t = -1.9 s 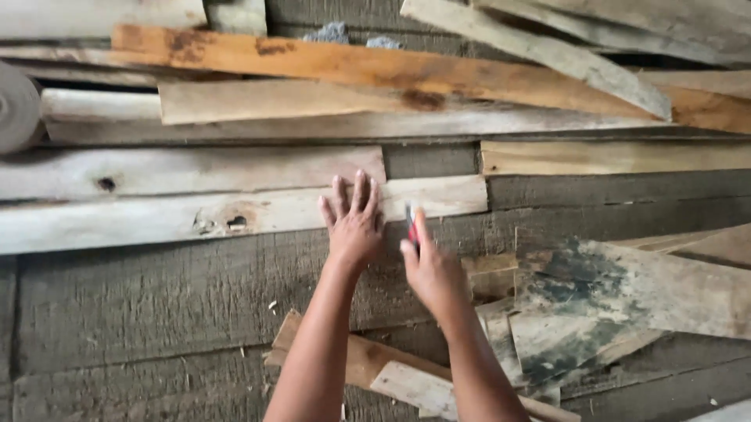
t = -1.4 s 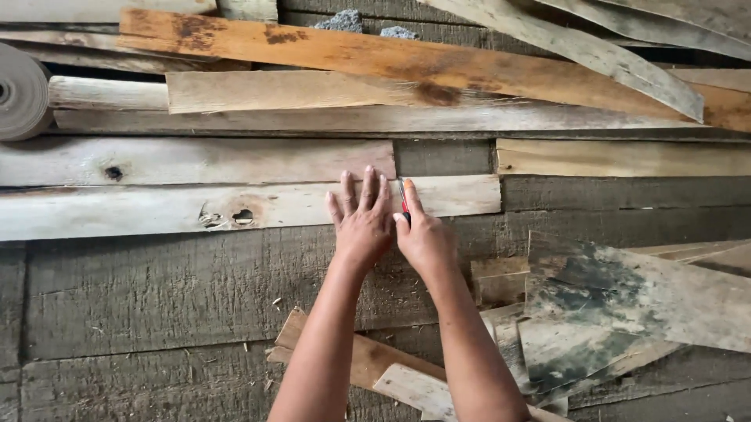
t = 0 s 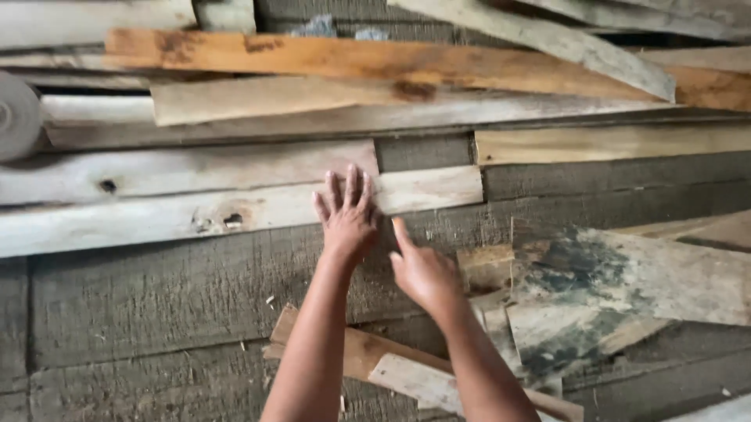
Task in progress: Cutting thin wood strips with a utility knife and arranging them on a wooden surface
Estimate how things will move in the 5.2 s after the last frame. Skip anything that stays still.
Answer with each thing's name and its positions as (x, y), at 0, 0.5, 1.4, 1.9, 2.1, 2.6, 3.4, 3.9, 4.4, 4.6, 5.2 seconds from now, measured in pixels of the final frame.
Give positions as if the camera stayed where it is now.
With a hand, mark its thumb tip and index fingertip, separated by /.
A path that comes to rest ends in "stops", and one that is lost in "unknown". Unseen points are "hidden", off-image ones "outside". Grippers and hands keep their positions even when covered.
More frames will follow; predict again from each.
red utility knife: hidden (389, 201) hidden hidden hidden hidden (405, 310) (405, 310) (405, 310) (405, 310) (406, 278)
short pale wood piece: hidden hidden hidden hidden hidden hidden (431, 188) (421, 178) (448, 199) (436, 198) (353, 274)
left hand: (376, 210)/(367, 176) (376, 209)/(367, 175) (373, 211)/(368, 174) (371, 208)/(365, 175) (372, 207)/(364, 173) (373, 210)/(365, 173) (376, 209)/(377, 176) (373, 208)/(374, 176) (375, 209)/(377, 178) (364, 208)/(364, 189) (319, 241)/(314, 218)
right hand: (392, 257)/(395, 220) (383, 210)/(389, 176) (382, 227)/(390, 193) (384, 238)/(388, 203) (383, 240)/(388, 204) (386, 261)/(393, 223) (470, 191)/(487, 194) (436, 192)/(455, 178) (488, 203)/(508, 203) (477, 205)/(497, 205) (396, 292)/(406, 274)

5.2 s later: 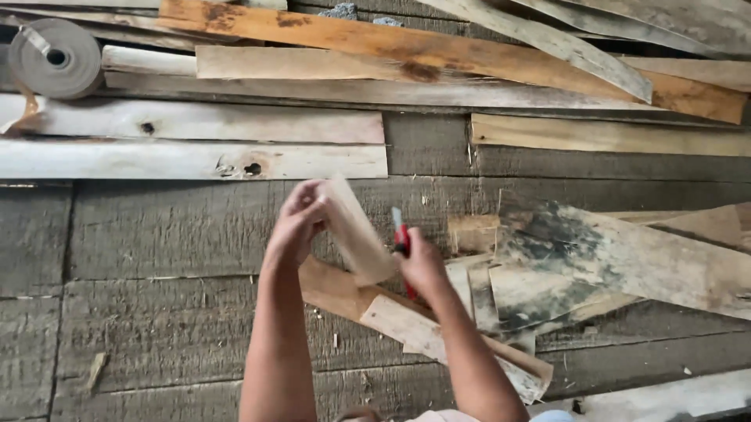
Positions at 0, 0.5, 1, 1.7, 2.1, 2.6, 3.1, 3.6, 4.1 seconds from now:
red utility knife: (402, 244) (421, 232) (423, 242) (425, 255) (396, 306) stops
short pale wood piece: (356, 230) (346, 245) (350, 248) (346, 247) (378, 182) (438, 150) (431, 137) stops
left hand: (328, 198)/(325, 179) (374, 238)/(353, 207) (384, 246)/(374, 212) (375, 234)/(370, 216) (343, 183)/(328, 182) (385, 168)/(379, 155) (391, 162)/(384, 140) stops
right hand: (392, 256)/(403, 242) (414, 244)/(419, 213) (402, 248)/(396, 218) (418, 272)/(425, 245) (416, 221)/(428, 211) (475, 172)/(490, 164) (464, 156)/(478, 149) (454, 162)/(470, 147) (454, 161)/(471, 146)

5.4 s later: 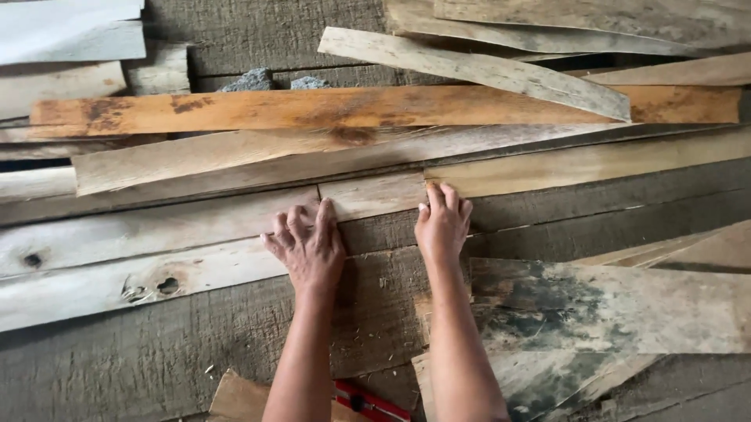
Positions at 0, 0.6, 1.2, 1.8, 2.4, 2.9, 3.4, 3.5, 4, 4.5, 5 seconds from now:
left hand: (333, 225)/(325, 201) (333, 225)/(325, 200) (277, 275)/(270, 259) (287, 259)/(278, 230) (287, 259)/(277, 229) (323, 239)/(321, 210) (336, 232)/(335, 207) (334, 229)/(336, 209) (295, 267)/(290, 233) (317, 260)/(313, 228) (313, 258)/(304, 229)
right hand: (422, 208)/(428, 186) (419, 210)/(420, 184) (329, 259)/(335, 249) (314, 257)/(325, 245) (316, 252)/(328, 235) (354, 236)/(364, 216) (366, 223)/(385, 199) (368, 223)/(384, 199) (326, 254)/(335, 244) (333, 245)/(338, 223) (338, 253)/(340, 241)

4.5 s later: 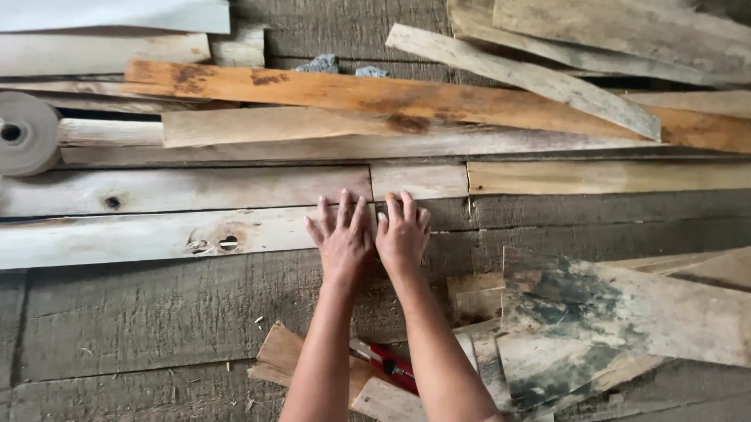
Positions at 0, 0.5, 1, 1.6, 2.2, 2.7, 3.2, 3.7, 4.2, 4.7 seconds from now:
long pale wood strip with knot holes: (188, 234) (188, 234) (172, 234) (139, 280) outside (311, 362) stops
left hand: (365, 230)/(364, 200) (361, 228)/(356, 200) (351, 260)/(346, 247) (268, 309)/(248, 300) outside (379, 387)/(373, 370) (441, 240)/(438, 211) (451, 208)/(445, 183) stops
right hand: (381, 218)/(388, 198) (384, 227)/(387, 216) (370, 236)/(377, 231) (397, 281)/(397, 275) (468, 399)/(458, 386) (478, 328)/(477, 310) (473, 219)/(478, 192) (472, 209)/(470, 180) (472, 207)/(471, 179) (470, 202)/(473, 175)

